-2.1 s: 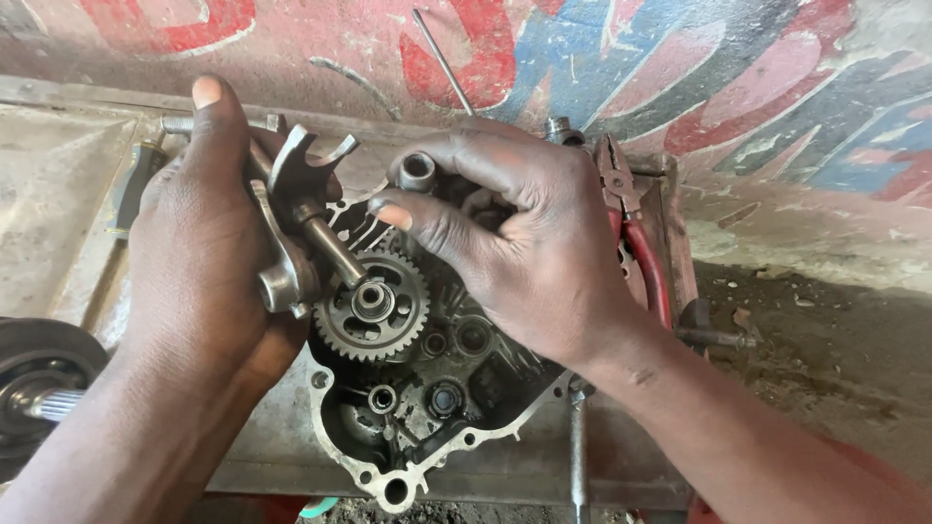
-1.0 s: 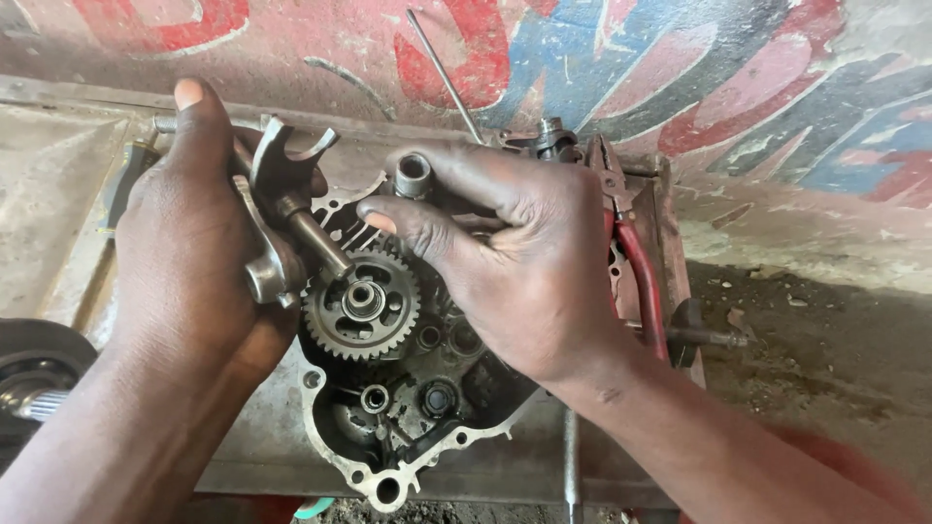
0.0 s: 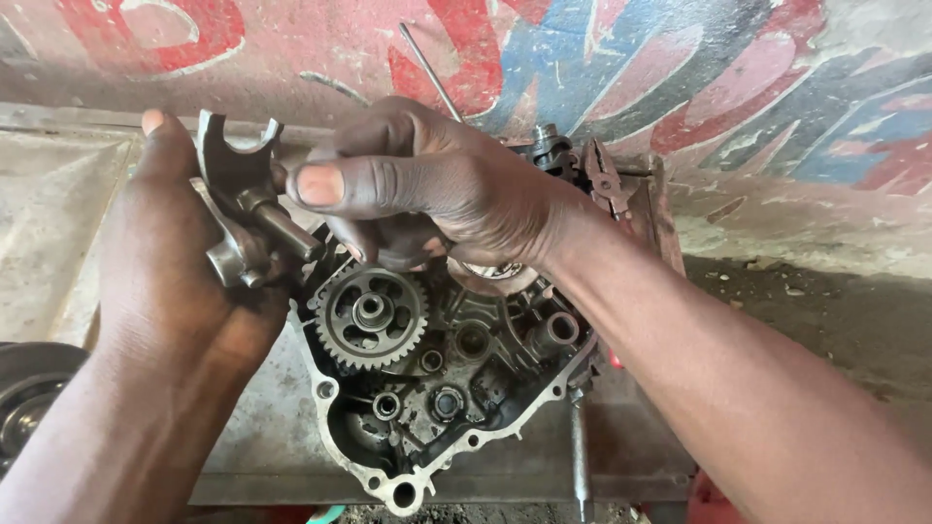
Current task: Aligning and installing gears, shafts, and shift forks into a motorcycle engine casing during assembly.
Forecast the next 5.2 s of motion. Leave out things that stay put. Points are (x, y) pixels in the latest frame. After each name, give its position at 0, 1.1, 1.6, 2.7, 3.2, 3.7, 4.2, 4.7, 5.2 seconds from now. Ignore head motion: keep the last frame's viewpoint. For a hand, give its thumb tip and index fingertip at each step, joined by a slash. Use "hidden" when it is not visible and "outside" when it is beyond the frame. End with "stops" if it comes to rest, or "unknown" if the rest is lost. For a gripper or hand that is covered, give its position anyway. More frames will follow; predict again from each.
wide-pronged steel shift fork: (239, 169) (245, 166) (250, 168) (265, 175) (268, 174) (269, 176) (274, 181) (360, 222) (429, 290)
steel shift fork with guide pin: (233, 245) (239, 239) (243, 241) (253, 249) (256, 251) (258, 253) (257, 256) (311, 323) (361, 391)
smooth steel shift fork rod: (274, 220) (274, 214) (279, 216) (290, 222) (293, 224) (295, 226) (297, 229) (323, 236) hidden
hollow splined transmission shaft: hidden (413, 194) (406, 213) (409, 214) (416, 203) (418, 203) (411, 200) (415, 210) (415, 210)
left hand: (157, 114)/(274, 114) (153, 108)/(224, 128) (164, 117)/(237, 131) (192, 122)/(248, 138) (196, 120)/(252, 139) (200, 120)/(266, 144) (205, 117)/(274, 149) (240, 67)/(342, 212) (380, 147)/(385, 277)
right hand: (315, 192)/(357, 254) (359, 205)/(375, 215) (428, 165)/(358, 197) (410, 199)/(366, 223) (393, 231)/(374, 177) (389, 232)/(378, 177) (380, 224)/(367, 178) (420, 197)/(461, 200) (459, 346)/(412, 296)

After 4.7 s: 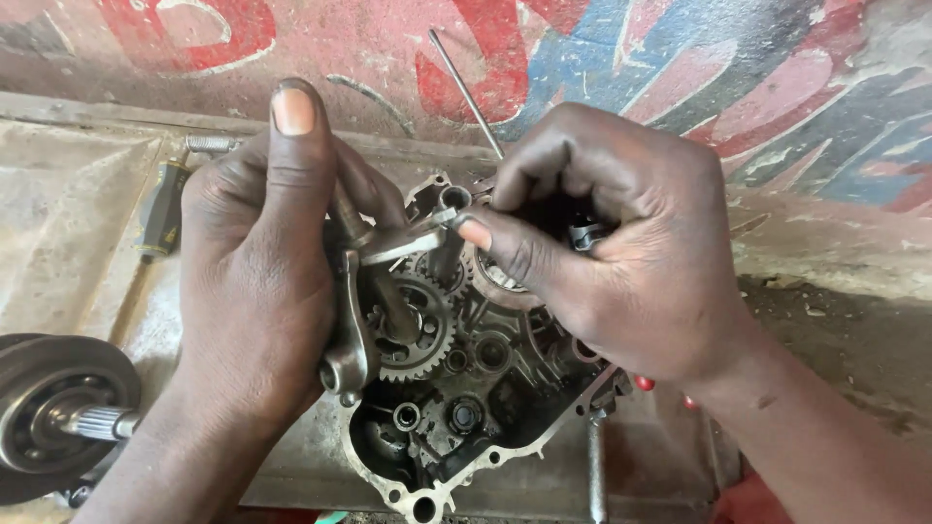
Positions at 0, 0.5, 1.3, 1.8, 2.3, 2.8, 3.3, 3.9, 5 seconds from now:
wide-pronged steel shift fork: (400, 242) (471, 315) (497, 351) (480, 369) (475, 332) (477, 316) (492, 321) (495, 318) (510, 302)
steel shift fork with guide pin: (349, 342) (406, 419) (448, 422) (386, 411) (390, 354) (399, 358) (414, 372) (301, 302) (303, 293)
smooth steel shift fork rod: (364, 255) hidden hidden (395, 307) (378, 280) (378, 273) (387, 287) (310, 237) (317, 242)
left hand: (295, 88)/(382, 230) (436, 175)/(427, 300) (464, 223)/(466, 324) (356, 196)/(400, 291) (257, 121)/(355, 236) (247, 137)/(355, 245) (215, 165)/(351, 256) (177, 114)/(276, 187) (208, 125)/(287, 190)
right hand: (460, 217)/(503, 223) (499, 373)/(449, 317) (499, 354)/(474, 349) (497, 363)/(469, 377) (491, 364)/(439, 338) (434, 366)/(437, 324) (445, 374)/(460, 335) (457, 359)/(456, 307) (492, 328)/(495, 300)

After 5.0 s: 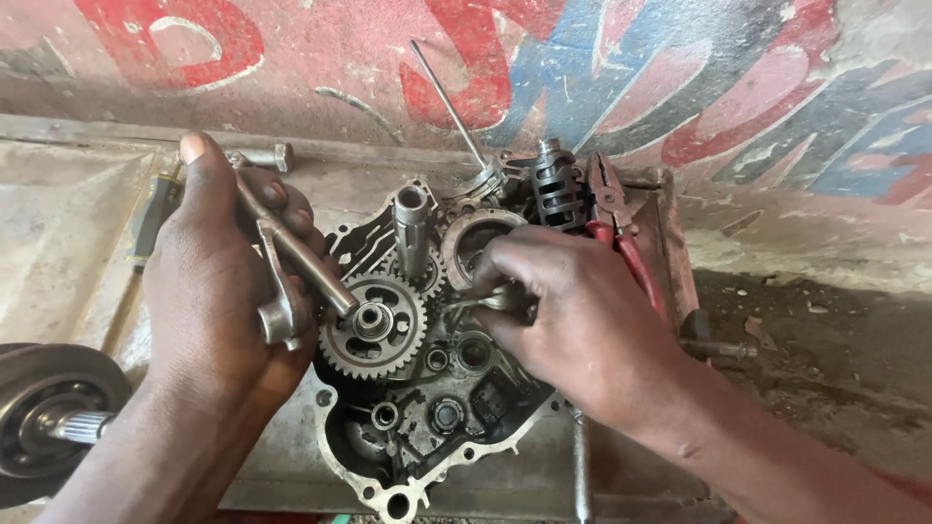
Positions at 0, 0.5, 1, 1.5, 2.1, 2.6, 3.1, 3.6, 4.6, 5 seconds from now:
wide-pronged steel shift fork: (488, 303) (481, 307) (472, 313) (457, 325) (441, 321) stops
steel shift fork with guide pin: (282, 298) (282, 296) (287, 296) (292, 296) (292, 299) (296, 302) (302, 304) stops
left hand: (186, 139)/(263, 199) (188, 132)/(261, 195) (198, 134)/(267, 194) (205, 132)/(271, 197) (209, 135)/(270, 195) (205, 126)/(279, 197) (200, 123)/(284, 199) (207, 127)/(286, 199) stops
right hand: (471, 330)/(471, 301) (460, 338)/(466, 320) (432, 354)/(444, 302) (453, 374)/(448, 325) (438, 367)/(456, 334) (447, 369)/(455, 330) (449, 394)/(471, 310) (447, 377)/(468, 305) (467, 352)/(468, 318) (465, 355)/(482, 318)

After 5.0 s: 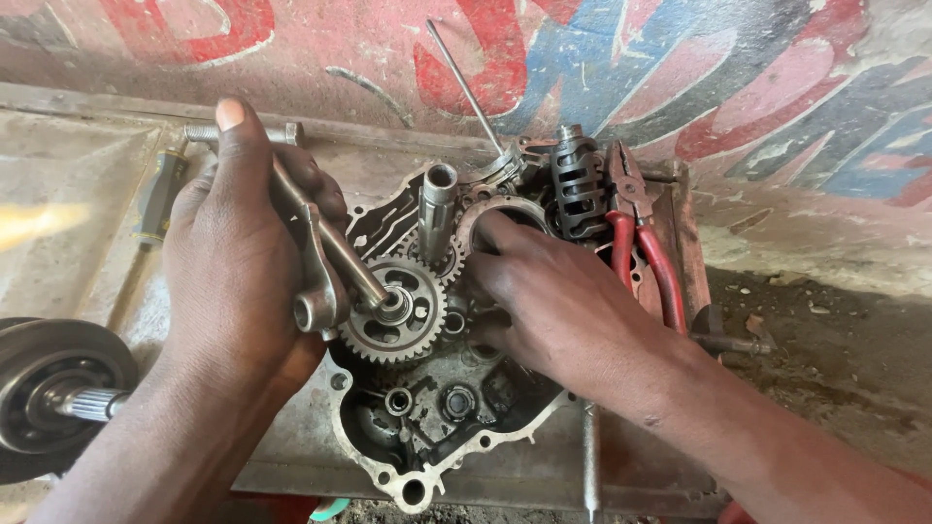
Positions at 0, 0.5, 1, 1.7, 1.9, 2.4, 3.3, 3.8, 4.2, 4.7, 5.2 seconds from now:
steel shift fork with guide pin: (320, 285) (395, 345) (402, 343) (455, 360) (471, 356) (494, 349) (484, 328) (492, 327) (493, 320) (469, 329) (465, 330)
smooth steel shift fork rod: (329, 234) (377, 251) (466, 272) (538, 286) (581, 264) (542, 318) (523, 305) (531, 301) (527, 298) (516, 279) (508, 289)
left hand: (225, 99)/(303, 178) (304, 101)/(399, 246) (258, 101)/(373, 162) (374, 157)/(409, 216) (352, 116)/(400, 200) (377, 135)/(386, 216) (402, 175)/(381, 239) (409, 189)/(405, 238) (410, 189)/(404, 241) (409, 189)/(412, 237) (411, 193)/(413, 235)
right hand: (477, 344)/(494, 307) (425, 317)/(412, 295) (513, 322)/(431, 277) (462, 366)/(498, 335) (518, 369)/(540, 332) (486, 385)/(506, 356) (494, 350)/(491, 319) (521, 351)/(529, 337) (501, 327)/(507, 363) (495, 303)/(489, 321) (484, 312)/(482, 353)

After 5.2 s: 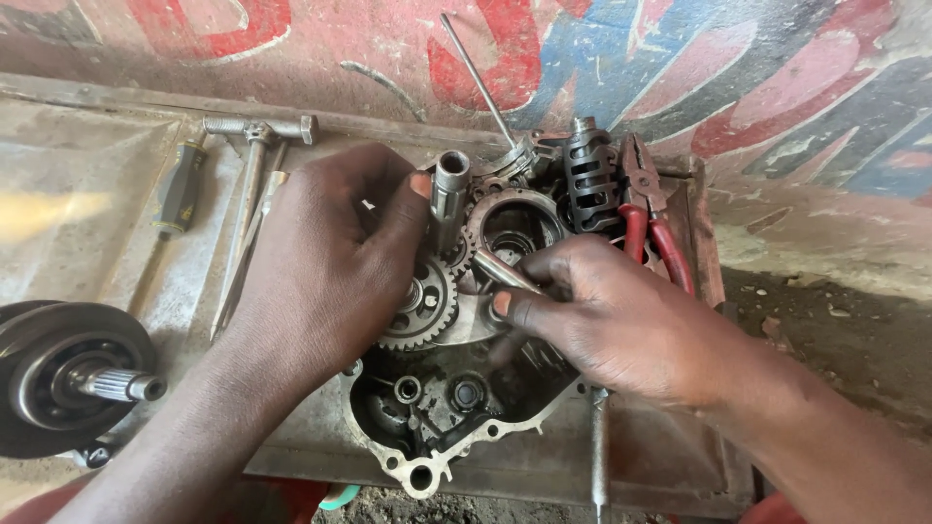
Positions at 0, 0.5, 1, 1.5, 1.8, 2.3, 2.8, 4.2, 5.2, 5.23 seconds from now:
steel shift fork with guide pin: (472, 319) (451, 347) (464, 318) (464, 314) (467, 302) stops
smooth steel shift fork rod: (515, 279) (506, 311) (504, 312) (516, 293) (516, 291) (545, 199) (499, 242) (482, 283) (486, 264) (485, 264)
left hand: (419, 181)/(422, 224) (418, 180)/(417, 231) (416, 181)/(422, 231) (418, 186)/(421, 234) (420, 186)/(422, 233) (416, 189)/(423, 244) (422, 190)/(421, 233) (415, 193)/(421, 238) stops
right hand: (491, 302)/(489, 343) (466, 338)/(457, 371) (463, 337)/(460, 301) (464, 352)/(463, 309) (483, 329)/(481, 304) (524, 203)/(500, 214) (477, 246)/(466, 242) (450, 334)/(473, 301) (504, 218)/(466, 240) (505, 218)/(466, 242)

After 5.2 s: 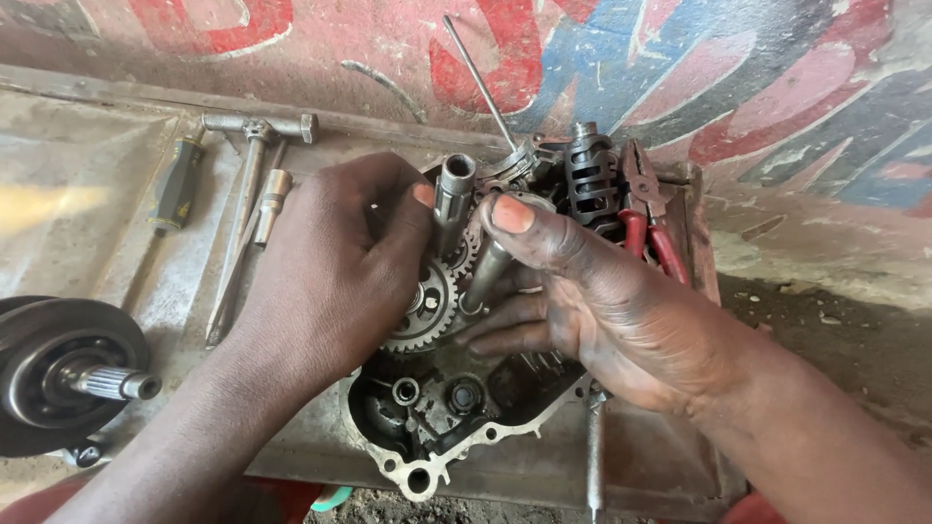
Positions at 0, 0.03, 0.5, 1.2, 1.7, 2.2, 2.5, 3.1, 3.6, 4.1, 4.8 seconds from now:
right hand: (510, 221)/(470, 242) (510, 220)/(469, 244) (492, 229)/(473, 277) (482, 369)/(481, 295) (451, 356)/(484, 268) (492, 352)/(471, 261) (503, 344)/(475, 270) (472, 294)/(476, 265) (494, 341)/(477, 309) (479, 340)/(478, 284) (477, 341)/(481, 293)

